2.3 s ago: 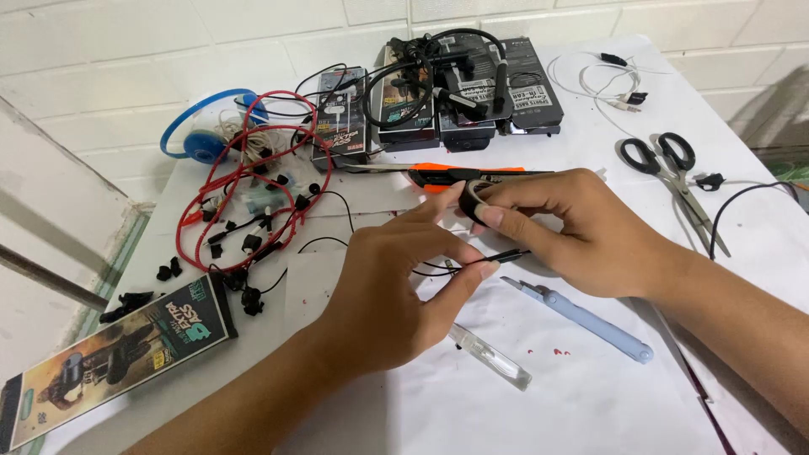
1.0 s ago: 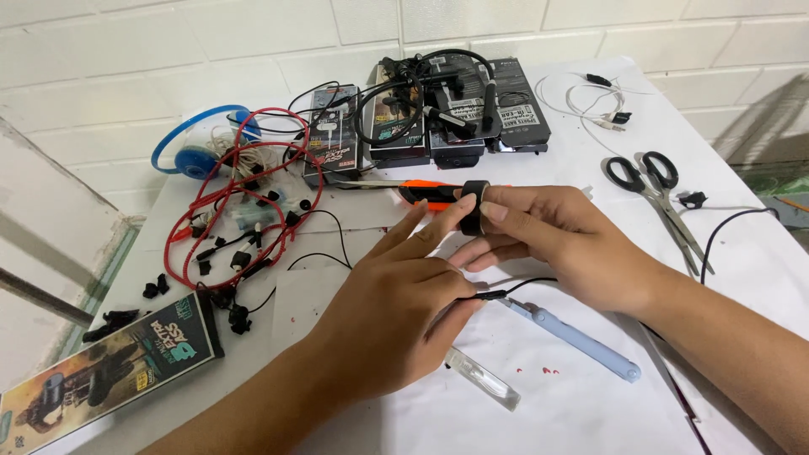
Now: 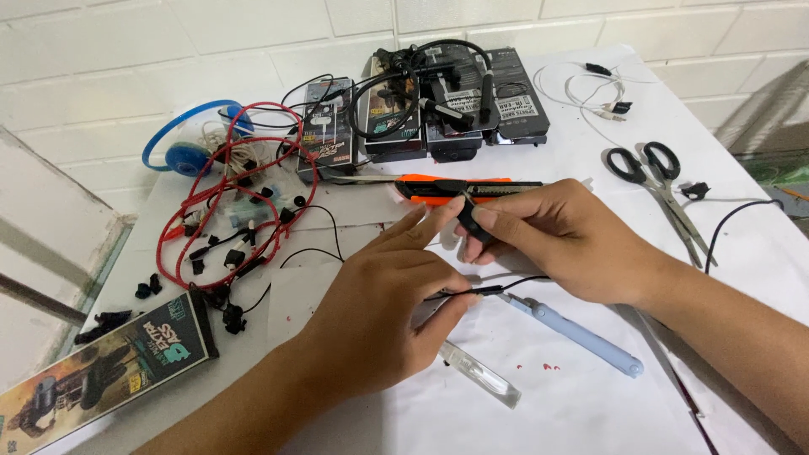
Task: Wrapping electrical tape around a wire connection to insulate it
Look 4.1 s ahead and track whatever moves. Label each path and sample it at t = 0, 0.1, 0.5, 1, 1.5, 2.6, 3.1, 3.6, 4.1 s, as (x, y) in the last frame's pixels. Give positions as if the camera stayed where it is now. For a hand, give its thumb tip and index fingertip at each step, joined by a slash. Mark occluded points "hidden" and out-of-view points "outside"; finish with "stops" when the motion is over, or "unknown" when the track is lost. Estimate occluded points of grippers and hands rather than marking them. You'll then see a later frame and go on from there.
black electrical tape roll: (475, 220) (473, 216) (472, 217) (477, 212) (486, 204) (474, 242) (465, 255) (462, 249) (458, 242)
thin black spliced earphone cable: (487, 291) (485, 289) (484, 290) (483, 290) (469, 291) (463, 300) stops
left hand: (473, 299)/(470, 296) (472, 298)/(466, 295) (471, 299)/(465, 297) (469, 300)/(462, 291) (463, 300)/(450, 294) (484, 263)/(477, 220) (452, 230)/(462, 228) (450, 232)/(460, 212) (460, 242)/(467, 222)
right hand: (480, 215)/(463, 255) (483, 210)/(462, 253) (482, 214)/(462, 255) (488, 212)/(462, 243) (493, 211)/(467, 237) (495, 232)/(505, 284) (474, 269)/(437, 273) (472, 269)/(438, 265) (472, 254)/(444, 276)

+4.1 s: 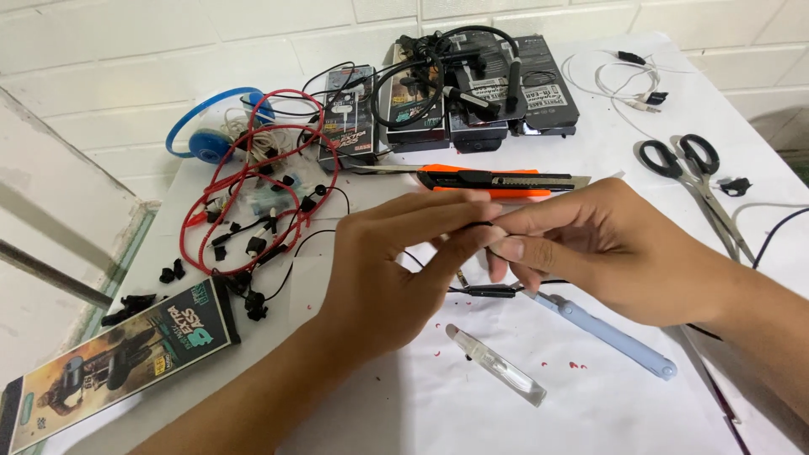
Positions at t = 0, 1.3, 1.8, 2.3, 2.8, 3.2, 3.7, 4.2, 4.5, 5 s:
black electrical tape roll: (485, 231) (500, 266) (494, 278) (492, 274) (503, 262) (503, 266) (502, 275) (502, 268) (516, 244) (509, 274)
left hand: (489, 231)/(497, 210) (495, 249)/(491, 249) (480, 252)/(482, 255) (462, 245)/(468, 251) (482, 226)/(498, 215) (492, 244)/(492, 239) (485, 242)/(487, 252) (456, 241)/(477, 248) (510, 259)/(495, 197) (502, 251)/(509, 230)
right hand: (500, 244)/(469, 266) (511, 227)/(524, 277) (503, 242)/(530, 284) (495, 236)/(514, 283) (513, 219)/(471, 251) (515, 229)/(507, 268) (514, 238)/(529, 274) (508, 224)/(507, 269) (525, 203)/(536, 245) (516, 227)/(517, 265)

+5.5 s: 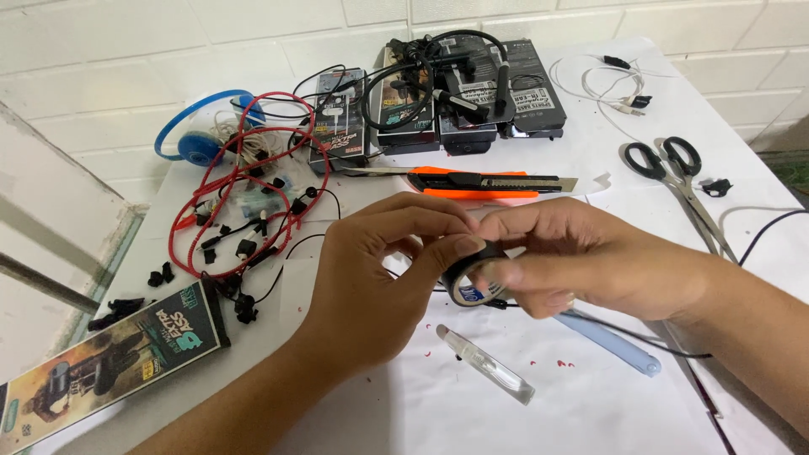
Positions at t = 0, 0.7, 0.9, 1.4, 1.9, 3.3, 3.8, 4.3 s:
black electrical tape roll: (477, 274) (474, 278) (481, 275) (476, 284) (469, 285) (457, 288) stops
thin black spliced earphone cable: (497, 303) (497, 303) (497, 303) (497, 303) (497, 303) (481, 261) (477, 239) (479, 243)
left hand: (475, 240)/(478, 243) (466, 226)/(468, 234) (464, 221)/(463, 185) (475, 241)/(478, 252) (465, 228)/(474, 236) (462, 243)/(466, 247) (472, 261)/(471, 259) (473, 261)/(479, 257)
right hand: (494, 276)/(458, 273) (474, 266)/(485, 302) (485, 256)/(488, 289) (476, 267)/(498, 294) (474, 270)/(490, 303) (500, 270)/(500, 274) (505, 248)/(504, 252) (498, 262)/(486, 247)

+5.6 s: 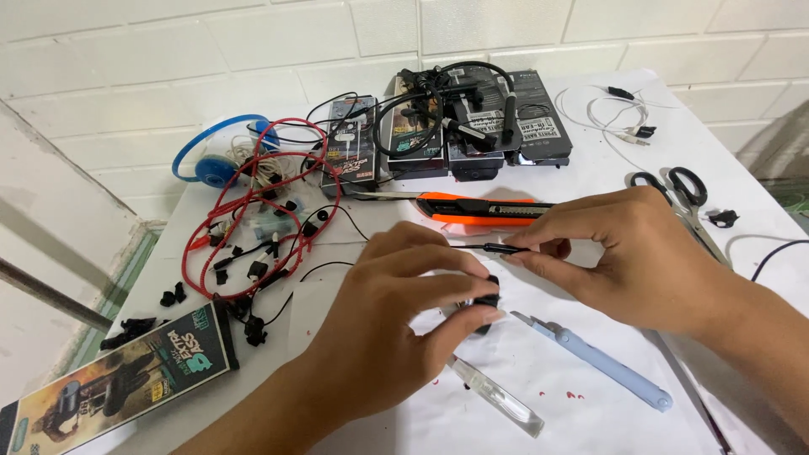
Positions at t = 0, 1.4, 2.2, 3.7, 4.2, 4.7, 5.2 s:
black electrical tape roll: (484, 306) (491, 362) (490, 351) stops
thin black spliced earphone cable: (502, 249) (498, 258) (492, 265) (497, 277) (491, 273) (496, 284) (484, 267)
left hand: (504, 312)/(498, 295) (544, 432)/(565, 330) (486, 288)/(469, 252) (480, 278)/(480, 271) (472, 271)/(474, 271) (482, 282)/(481, 278) (469, 265)/(468, 258)
right hand: (514, 262)/(510, 246) (514, 271)/(509, 260) (507, 285)/(507, 264) (498, 295)/(491, 278) (502, 292)/(492, 252) (502, 313)/(480, 236) (503, 278)/(517, 283)

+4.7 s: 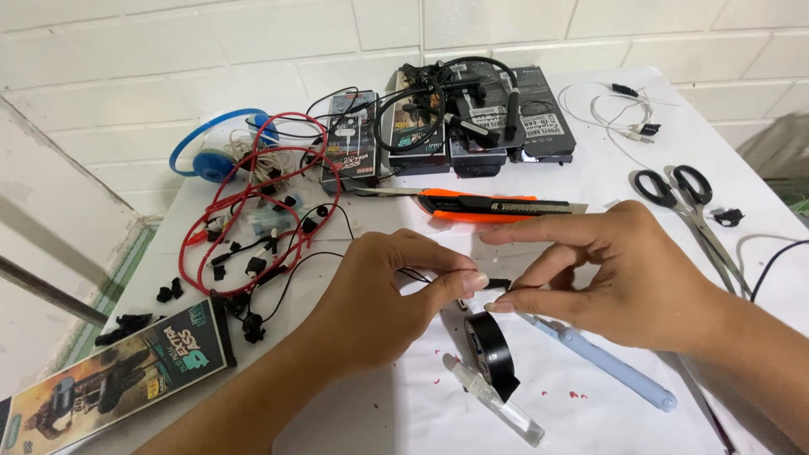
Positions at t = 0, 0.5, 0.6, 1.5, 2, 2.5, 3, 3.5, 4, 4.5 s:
thin black spliced earphone cable: (497, 283) (485, 266) (483, 264) (484, 267) (487, 264) (485, 263) (485, 272) (484, 270) (485, 264) (487, 256)
left hand: (483, 281)/(481, 276) (469, 264)/(469, 256) (466, 262)/(464, 256) (468, 265)/(472, 262) (469, 265)/(470, 261) (471, 265)/(471, 262) (471, 267)/(473, 258) (467, 264)/(468, 257) (470, 258)/(469, 247) (469, 262)/(470, 248)
right hand: (504, 312)/(481, 234) (505, 276)/(518, 282) (520, 269)/(507, 277) (522, 259)/(520, 278) (525, 252)/(521, 269) (521, 267)/(500, 273) (519, 276)/(495, 277) (513, 279)/(498, 281) (508, 276)/(497, 285) (512, 253)/(495, 273)

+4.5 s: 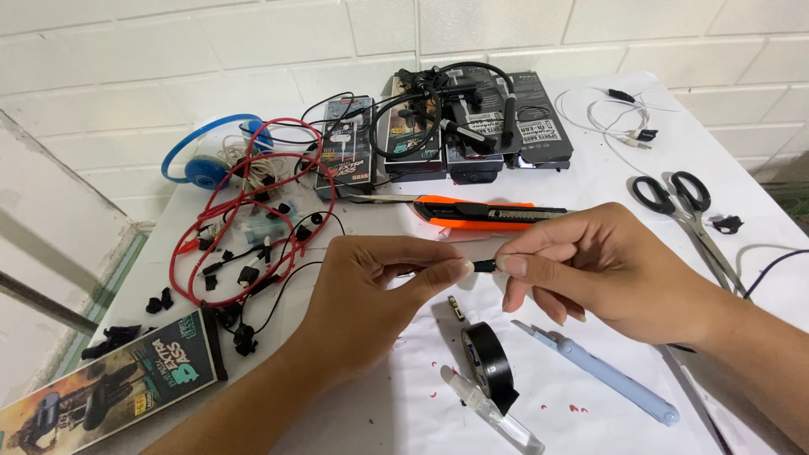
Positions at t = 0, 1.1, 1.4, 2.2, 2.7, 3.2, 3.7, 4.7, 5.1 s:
thin black spliced earphone cable: (484, 265) (484, 268) (483, 272) (487, 273) (480, 278) (491, 270) (480, 273) (480, 285) (478, 284)
left hand: (466, 271)/(468, 257) (467, 270)/(471, 256) (467, 278)/(470, 260) (469, 278)/(473, 262) (479, 290)/(469, 262) (478, 277)/(472, 264) (484, 302)/(472, 268) (475, 302)/(468, 283) (475, 299)/(463, 289)
right hand: (509, 261)/(492, 282) (498, 273)/(484, 296) (507, 271)/(487, 292) (509, 301)/(488, 280) (508, 298)/(498, 285) (509, 290)/(501, 277) (510, 289)/(501, 269) (505, 300)/(495, 275) (507, 296)/(492, 282)

